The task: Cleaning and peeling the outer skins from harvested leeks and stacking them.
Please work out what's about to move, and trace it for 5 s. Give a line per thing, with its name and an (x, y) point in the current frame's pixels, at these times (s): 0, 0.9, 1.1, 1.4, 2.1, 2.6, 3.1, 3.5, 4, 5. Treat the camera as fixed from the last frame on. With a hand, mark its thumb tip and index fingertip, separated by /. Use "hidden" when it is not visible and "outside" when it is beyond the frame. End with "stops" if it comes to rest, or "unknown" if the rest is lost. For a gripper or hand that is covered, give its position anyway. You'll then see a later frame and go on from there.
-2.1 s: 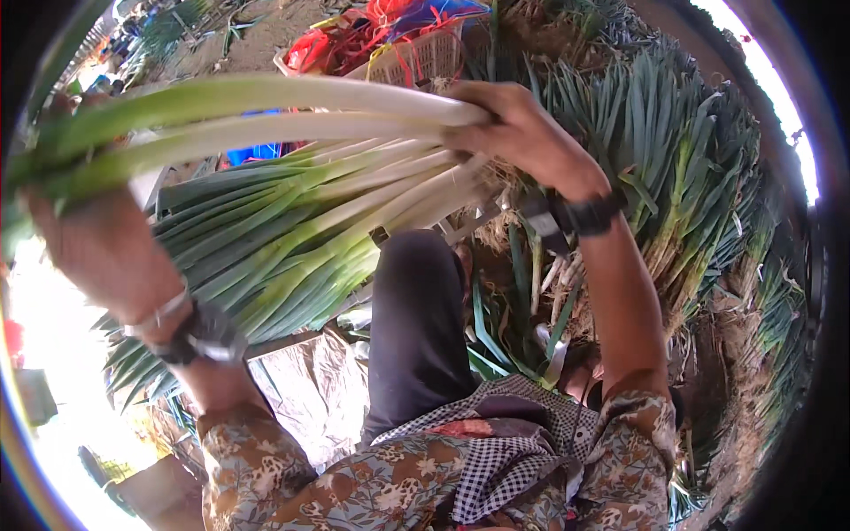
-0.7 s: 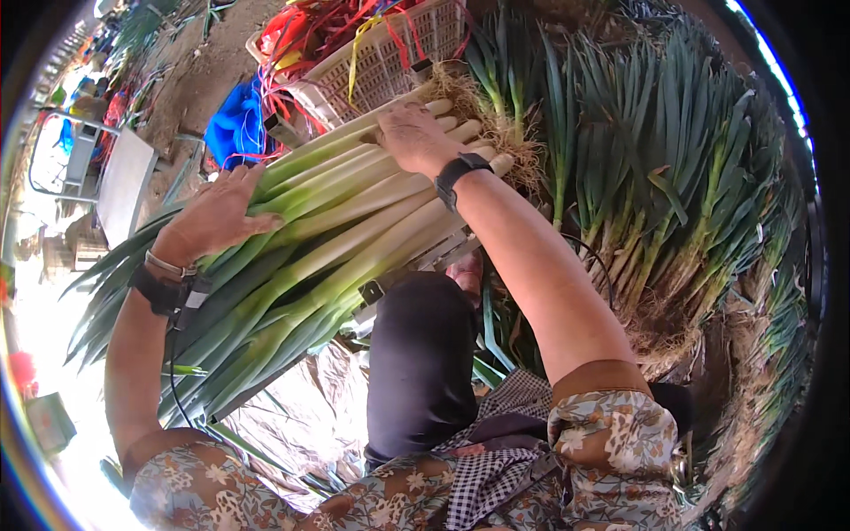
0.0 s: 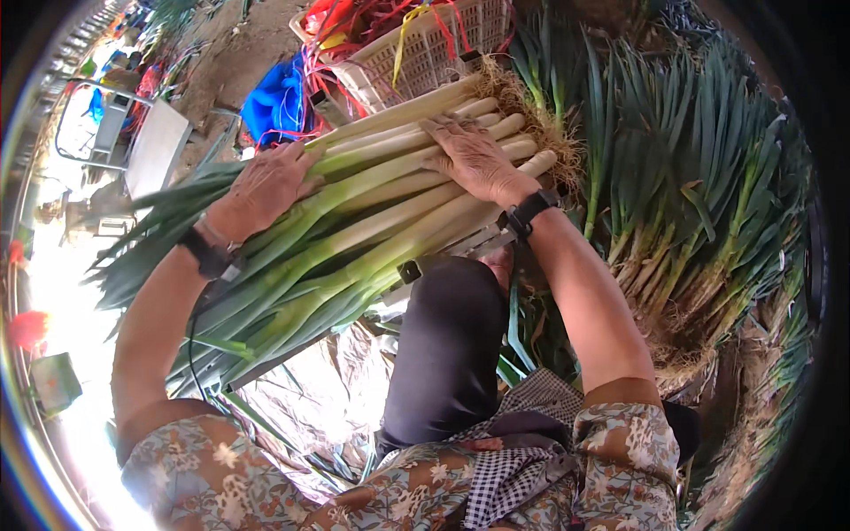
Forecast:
pair of peeled leeks: (332, 170) (344, 180) (352, 172) hidden hidden hidden hidden hidden hidden hidden
leek with green leaves: hidden hidden hidden hidden hidden (661, 261) (665, 285) (706, 298) (695, 294) (659, 249)
left hand: (321, 183)/(323, 150) (375, 217)/(363, 163) (370, 209)/(361, 157) (359, 184)/(363, 154) (681, 294)/(685, 265) (652, 362)/(663, 332) (660, 335)/(662, 304) (697, 302)/(689, 289) (717, 278)/(712, 261) (742, 267)/(735, 227)
right hand: (427, 163)/(429, 122) (467, 206)/(469, 168) (542, 260)/(543, 240) (529, 358)/(534, 356) (596, 331)/(594, 329) (637, 295)/(645, 294) (618, 321)/(612, 321) (630, 368)/(625, 360) (608, 377)/(617, 353) (595, 330)/(599, 324)

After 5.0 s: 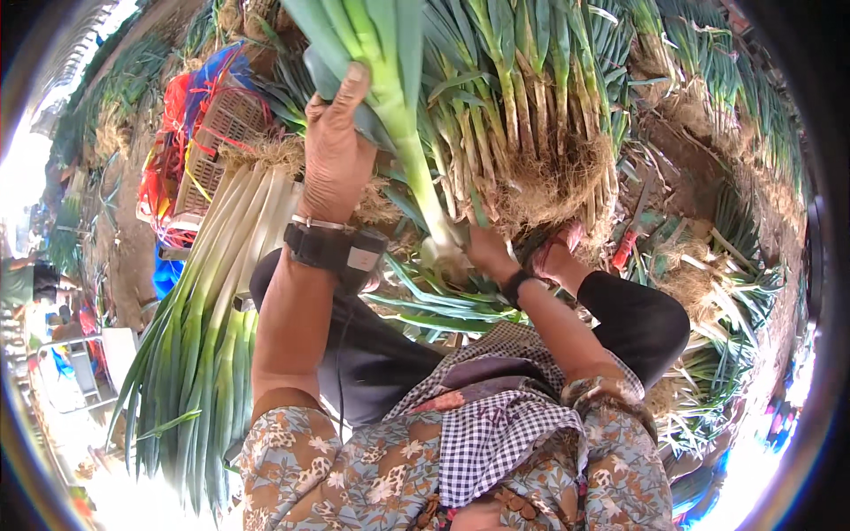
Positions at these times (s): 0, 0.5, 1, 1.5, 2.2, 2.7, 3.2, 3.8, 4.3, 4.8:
leek with green leaves: (402, 133) (421, 138) (428, 124) (415, 116) (389, 101) (351, 104) (315, 112) (293, 117) (314, 115) (301, 123)
left hand: (375, 72)/(373, 57) (377, 85)/(392, 76) (419, 136)/(438, 117) (480, 171)/(495, 170) (368, 79)/(397, 71) (332, 63)/(348, 60) (286, 68)/(293, 61) (253, 73)/(257, 64) (287, 70)/(290, 64) (229, 77)/(258, 68)
right hand: (473, 231)/(474, 224) (441, 245)/(445, 229) (447, 231)/(452, 221) (440, 278)/(444, 283) (433, 178)/(405, 183) (413, 254)/(424, 219) (430, 287)/(413, 272) (396, 206)/(405, 182) (387, 208)/(397, 188) (470, 188)/(465, 186)

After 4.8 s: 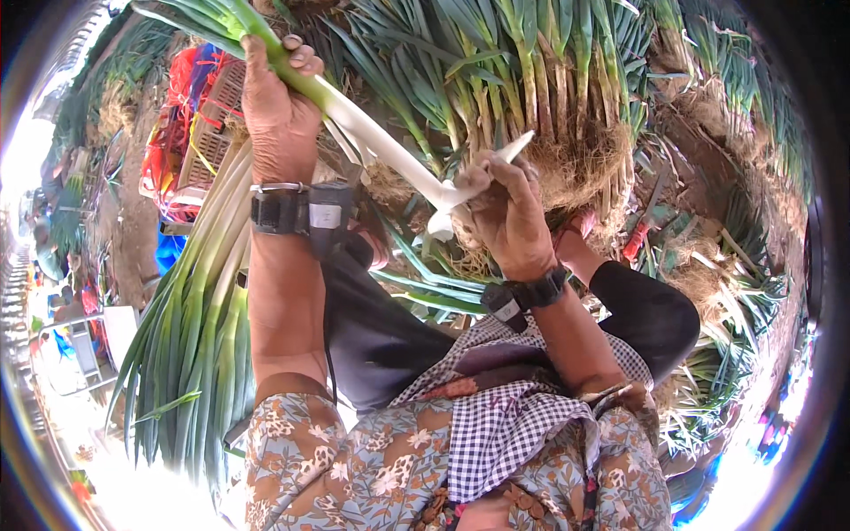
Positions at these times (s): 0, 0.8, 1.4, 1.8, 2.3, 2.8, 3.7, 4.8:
leek with green leaves: (316, 90) (302, 98) (336, 104) (319, 103) (320, 107) (326, 112) (341, 109) (338, 107)
left hand: (241, 41)/(272, 32) (240, 30)/(270, 30) (302, 35)/(347, 37) (269, 28)/(318, 23) (256, 30)/(312, 19) (262, 30)/(318, 11) (295, 40)/(312, 32) (281, 30)/(291, 16)
right hand: (493, 165)/(487, 162) (497, 278)/(495, 246) (424, 254)/(422, 249) (488, 325)/(509, 324) (417, 255)/(433, 223) (416, 254)/(435, 232) (422, 236)/(445, 215) (412, 253)/(426, 229)

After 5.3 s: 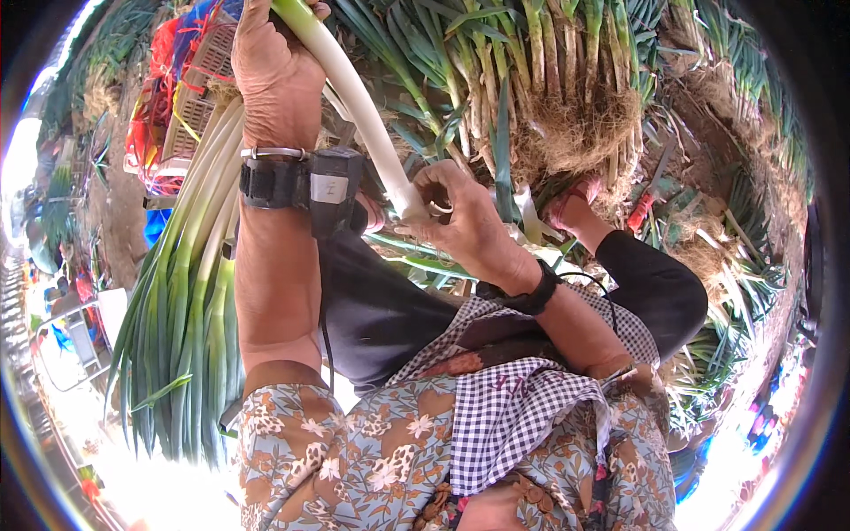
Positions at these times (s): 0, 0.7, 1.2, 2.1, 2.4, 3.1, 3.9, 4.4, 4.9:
leek with green leaves: (332, 60) (331, 62) (323, 68) (331, 69) (334, 75) (321, 69) (296, 20) (288, 7) (293, 24)
left hand: outside outside outside (313, 26)/(312, 21) (300, 26)/(311, 23) (263, 6)/(264, 5) (301, 13)/(265, 18) (288, 11)/(248, 17) (286, 29)/(244, 28)
right hand: (405, 219)/(424, 188) (411, 227)/(429, 196) (410, 233)/(429, 197) (437, 210)/(455, 181) (442, 211)/(451, 188) (500, 240)/(494, 229) (457, 167)/(453, 148) (446, 163)/(437, 150) (445, 174)/(439, 160)

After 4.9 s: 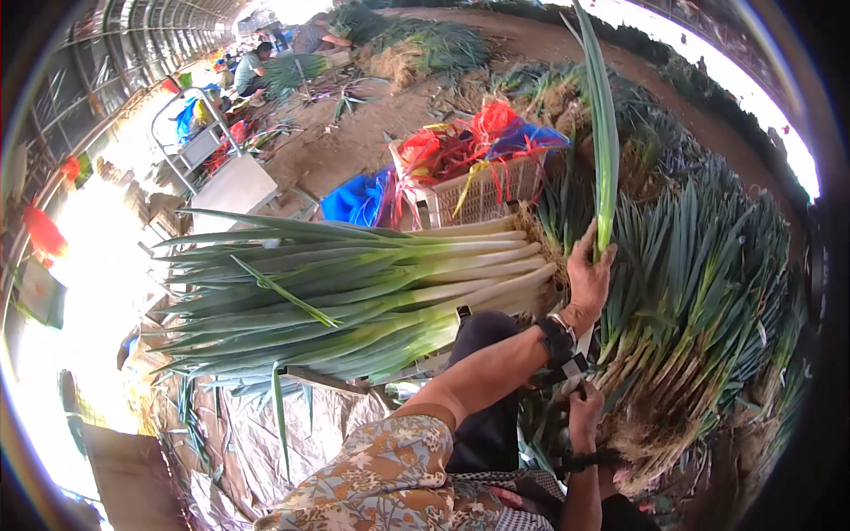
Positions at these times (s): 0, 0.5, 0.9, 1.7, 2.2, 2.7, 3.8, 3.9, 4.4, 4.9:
leek with green leaves: (603, 239) (573, 247) (580, 253) (636, 248) (537, 188) (422, 297) (422, 297) (419, 301) (424, 287) hidden
left hand: (611, 247)/(595, 217) (572, 186)/(578, 190) (572, 193)/(576, 201) (627, 219)/(633, 235) (527, 158)/(532, 150) (424, 327)/(426, 322) (401, 317)/(419, 287) (405, 322)/(422, 293) (394, 300)/(403, 280) (657, 345)/(664, 336)
right hand: (573, 389)/(576, 379) (551, 408)/(551, 400) (578, 400)/(583, 390) (553, 455)/(557, 447) (597, 299)/(599, 280) (540, 273)/(526, 253) (499, 283)/(501, 278) (500, 282)/(503, 277) (511, 273)/(508, 267) (608, 388)/(604, 388)

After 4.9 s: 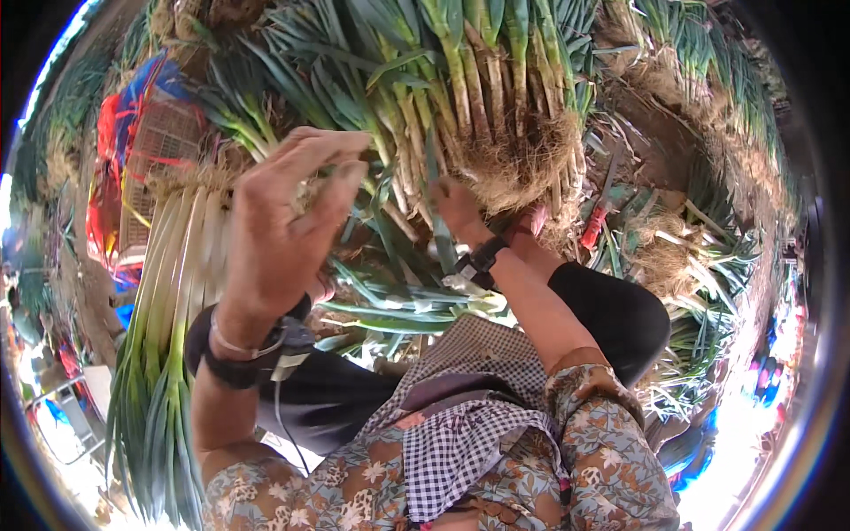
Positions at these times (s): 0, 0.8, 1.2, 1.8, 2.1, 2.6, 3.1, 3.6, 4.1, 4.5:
leek with broad green leaves: hidden (495, 78) (509, 57) (388, 62) (336, 117) (329, 164) (364, 183) (322, 145) (324, 150) (328, 141)
left hand: (350, 174)/(355, 143) (444, 181)/(448, 169) (427, 128)/(429, 133) (412, 205)/(425, 197) (254, 67)/(297, 47) (274, 86)/(295, 67) (296, 100)/(362, 85) (227, 65)/(272, 53) (267, 75)/(279, 54) (277, 71)/(283, 54)
right hand: (431, 185)/(430, 185) (464, 133)/(470, 137) (521, 166)/(505, 170) (430, 254)/(441, 231) (406, 290)/(418, 255) (350, 182)/(339, 155) (374, 237)/(371, 226) (473, 286)/(474, 279) (369, 218)/(381, 181) (374, 230)/(389, 208)

